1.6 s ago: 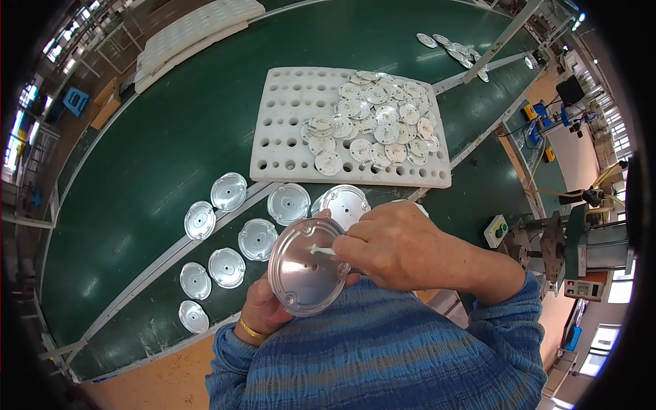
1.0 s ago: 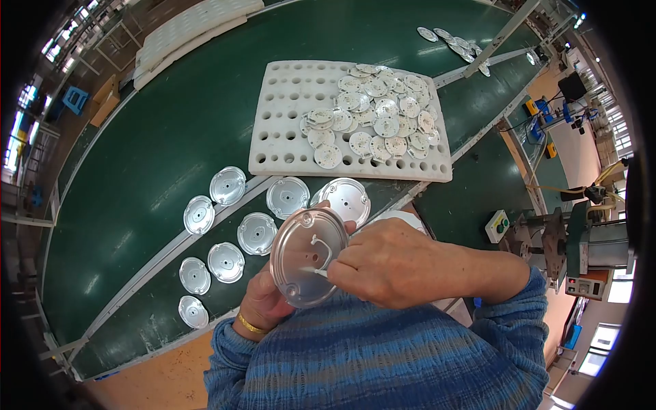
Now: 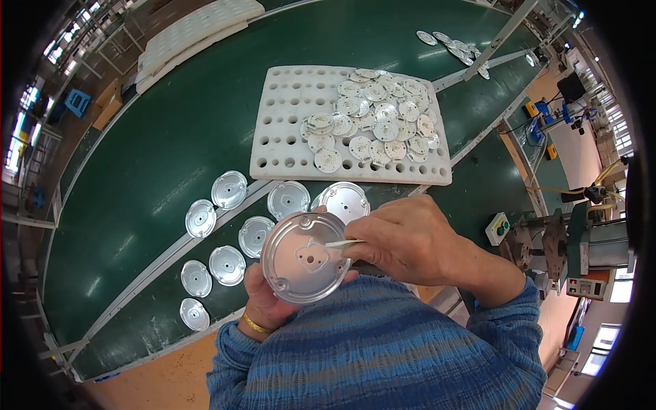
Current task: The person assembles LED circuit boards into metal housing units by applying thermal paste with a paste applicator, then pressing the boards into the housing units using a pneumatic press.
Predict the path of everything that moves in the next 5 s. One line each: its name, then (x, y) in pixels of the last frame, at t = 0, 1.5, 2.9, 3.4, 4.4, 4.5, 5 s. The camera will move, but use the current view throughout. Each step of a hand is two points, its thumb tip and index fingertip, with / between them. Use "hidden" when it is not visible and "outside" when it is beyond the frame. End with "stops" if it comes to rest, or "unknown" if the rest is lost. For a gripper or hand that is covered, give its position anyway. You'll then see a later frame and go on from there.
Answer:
round metal housing: (306, 257) (226, 292) (169, 281) stops
round metal housing: (344, 203) (344, 203) (351, 205) (326, 232) (305, 241) (308, 242) (319, 253)
white paste piping bag: (351, 244) (389, 245) (435, 235) (363, 224) (407, 213) (400, 215) (403, 205)
left hand: (252, 261)/(308, 212) (199, 296)/(215, 276) (355, 233)/(358, 181) (293, 217)/(330, 198) (265, 238)/(316, 200) (270, 237)/(319, 203) (292, 254)/(325, 228)
right hand: (353, 257)/(358, 236) (391, 220)/(394, 208) (422, 223)/(422, 211) (372, 232)/(381, 223) (352, 256)/(359, 250) (351, 263)/(358, 258) (348, 255)/(351, 247)

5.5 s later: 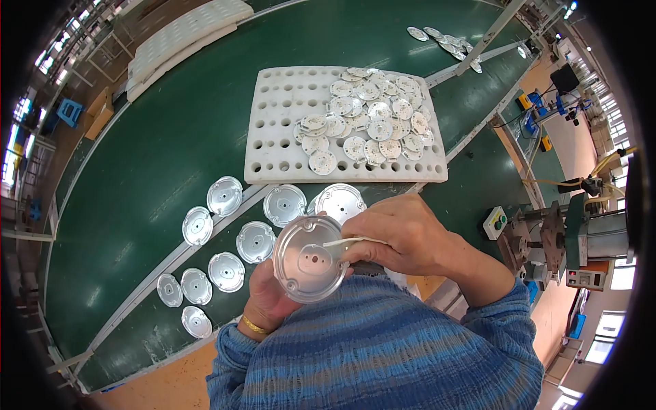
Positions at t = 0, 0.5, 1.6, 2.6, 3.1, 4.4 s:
round metal housing: (311, 258) (350, 248) (293, 257) (305, 242) (331, 222) (340, 226)
white paste piping bag: (369, 244) (412, 256) (443, 199) (467, 141) (469, 130) (446, 120)
left hand: (270, 253)/(316, 222) (285, 235)/(333, 213) (247, 255)/(283, 231) (257, 245)/(287, 224) (281, 226)/(311, 207) (294, 230)/(321, 210)
right hand: (346, 258)/(349, 237) (379, 254)/(377, 221) (460, 192)/(448, 168) (462, 118)/(466, 117) (467, 111)/(470, 109) (441, 102)/(443, 102)

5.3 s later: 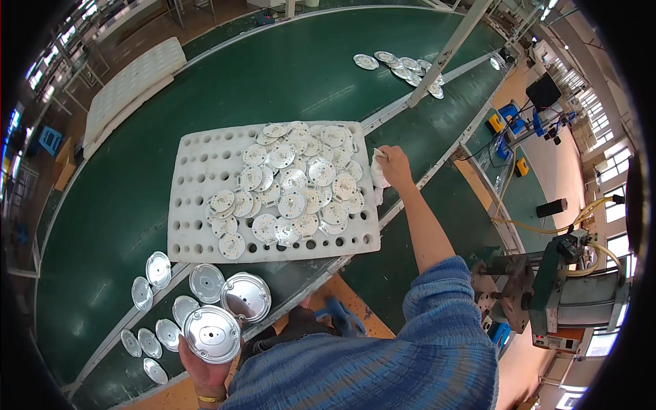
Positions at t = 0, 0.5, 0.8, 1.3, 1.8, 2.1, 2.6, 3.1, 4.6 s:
round metal housing: (212, 334) (212, 334) (219, 331) (221, 328) (215, 326) (214, 328) (214, 324) (203, 311) hidden
left hand: (175, 331)/(203, 310) (177, 332)/(202, 312) (241, 344)/(213, 316) (242, 346)/(203, 313) (233, 343)/(201, 316) (223, 340)/(201, 318) (224, 332)/(196, 308) (213, 325)/(187, 300) unknown
right hand: (378, 159)/(378, 151) (374, 153)/(369, 148) (372, 157)/(364, 154) (371, 166)/(362, 161) (371, 167)/(361, 158) (369, 168)/(361, 161) (377, 167)/(369, 156) (413, 197)/(412, 187) unknown

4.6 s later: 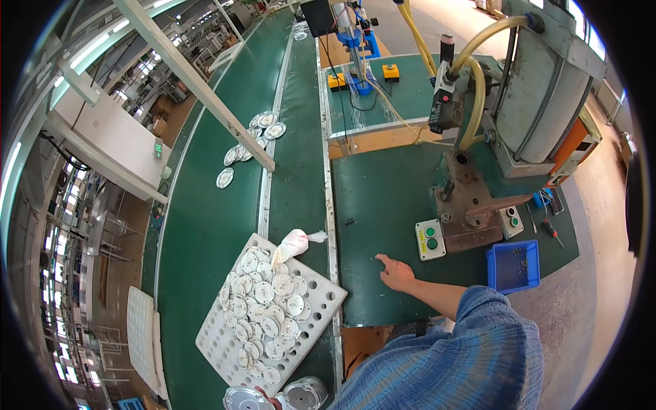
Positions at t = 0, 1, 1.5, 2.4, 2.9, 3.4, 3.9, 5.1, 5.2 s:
round metal housing: hidden (246, 381) (249, 380) (256, 396) (249, 404) outside outside outside outside

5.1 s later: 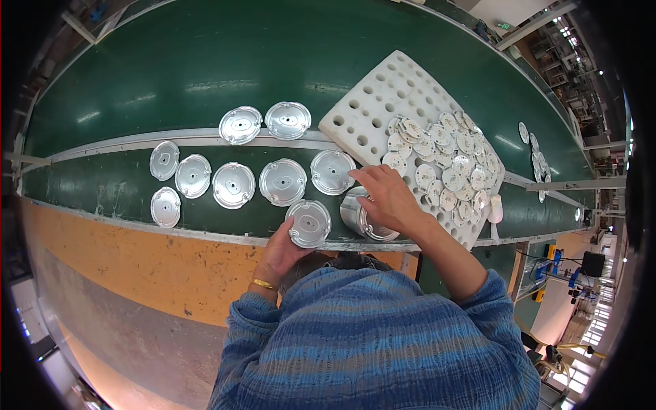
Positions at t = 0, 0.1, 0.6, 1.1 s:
left hand: (289, 217)/(306, 213) (292, 219)/(304, 216) (291, 235)/(291, 231) (294, 229)/(290, 225)
right hand: (364, 199)/(354, 174) (361, 195)/(350, 169) (362, 180)/(355, 158) (395, 193)/(393, 179)

